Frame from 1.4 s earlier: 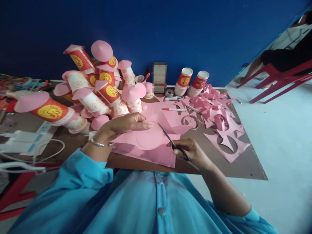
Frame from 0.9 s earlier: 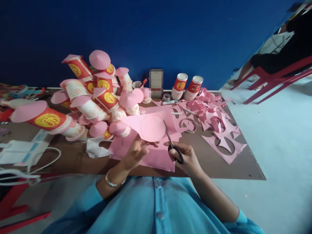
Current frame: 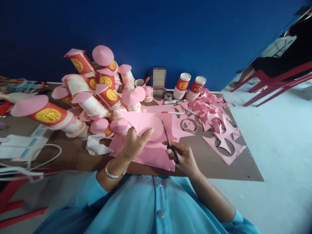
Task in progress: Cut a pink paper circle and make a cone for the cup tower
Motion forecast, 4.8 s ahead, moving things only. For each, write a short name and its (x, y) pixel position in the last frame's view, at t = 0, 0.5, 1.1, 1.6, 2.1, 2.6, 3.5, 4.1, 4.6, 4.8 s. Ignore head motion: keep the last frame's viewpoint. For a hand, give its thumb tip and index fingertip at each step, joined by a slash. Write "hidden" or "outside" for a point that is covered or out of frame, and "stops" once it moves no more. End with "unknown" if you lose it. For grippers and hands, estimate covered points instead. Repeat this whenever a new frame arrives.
pink paper circle: (151, 128) (151, 128) (151, 129) (151, 130) (150, 130) (149, 131) (148, 133) (147, 134) stops
pink paper offcut: (172, 125) (174, 128) (175, 130) (174, 129) (174, 128) (170, 123) (152, 117) (140, 112) (142, 113) (143, 113)
left hand: (152, 128)/(139, 136) (153, 129)/(139, 135) (154, 130)/(148, 134) (152, 130)/(144, 131) (151, 132)/(140, 131) (150, 134)/(137, 132) unknown

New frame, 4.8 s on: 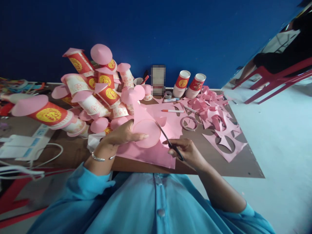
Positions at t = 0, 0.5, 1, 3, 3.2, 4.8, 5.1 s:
pink paper offcut: (142, 111) (142, 112) (144, 114) (150, 113) (151, 113) (154, 114) (156, 116)
left hand: (148, 136)/(144, 127) (149, 136)/(146, 128) (149, 138)/(141, 130) (149, 131)/(144, 133) (149, 132)/(140, 133) (150, 131)/(135, 133) unknown

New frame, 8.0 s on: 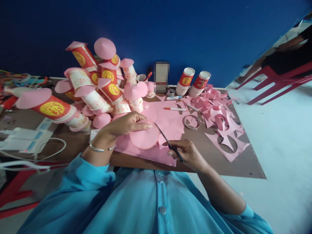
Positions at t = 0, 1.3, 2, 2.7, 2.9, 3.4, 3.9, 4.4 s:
left hand: (153, 128)/(143, 133) (152, 127)/(141, 131) (151, 128)/(135, 129) (151, 126)/(142, 131) (151, 126)/(142, 131) (150, 126)/(138, 129) stops

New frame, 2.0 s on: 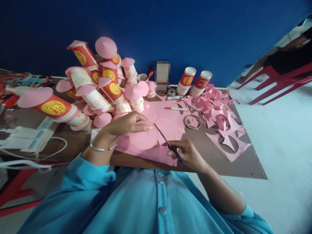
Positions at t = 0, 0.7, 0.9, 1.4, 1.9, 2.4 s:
left hand: (152, 128)/(136, 128) (152, 126)/(142, 130) (152, 126)/(143, 130) (151, 125)/(139, 129) stops

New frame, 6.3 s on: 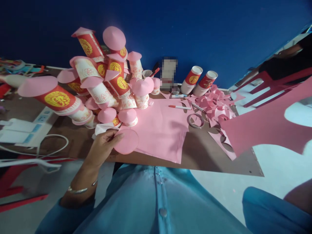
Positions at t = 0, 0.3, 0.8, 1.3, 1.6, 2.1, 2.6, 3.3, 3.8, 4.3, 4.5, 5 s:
black-handled scissors: hidden hidden (235, 97) (160, 113) (183, 108) (171, 113) (178, 114) (184, 107) (194, 103) (192, 104) (191, 105) (184, 106)
pink paper circle: (126, 141) (127, 145) (130, 143) (131, 147) (146, 145) (161, 119) (167, 114) (171, 110) (177, 104) (176, 105) (172, 104) (167, 101)
pink paper offcut: hidden hidden (213, 135) (158, 129) stops
left hand: (125, 134)/(120, 141) (125, 137)/(117, 145) (127, 136)/(123, 142) (129, 139)/(122, 147) (146, 138)/(138, 145) (161, 120)/(156, 123) (165, 114)/(158, 118) (171, 106)/(164, 113) (172, 106)/(165, 107) (172, 103)/(170, 108) (174, 104)/(169, 107) (169, 102)/(165, 103)

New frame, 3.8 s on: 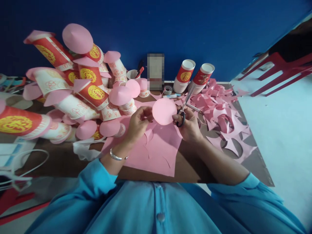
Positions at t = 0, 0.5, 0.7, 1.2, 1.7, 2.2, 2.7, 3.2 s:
black-handled scissors: (184, 109) (182, 109) (181, 110) (174, 112) (174, 112) (176, 113) (173, 111) (172, 113)
pink paper circle: (164, 111) (163, 112) (158, 111) (153, 107) (159, 117) (159, 118) (151, 113) (156, 118)
left hand: (157, 114)/(152, 115) (156, 111)/(157, 115) (160, 112)/(156, 114) (154, 109)/(152, 110) (156, 120)/(157, 121) (153, 112)/(157, 114) (151, 112)/(151, 110) (159, 117)/(157, 115)
right hand: (172, 116)/(178, 109) (170, 118)/(177, 110) (171, 117)/(176, 110) (168, 116)/(170, 113) (168, 117)/(170, 113) (167, 121)/(172, 113) (166, 119)/(168, 113) (163, 121)/(168, 114)

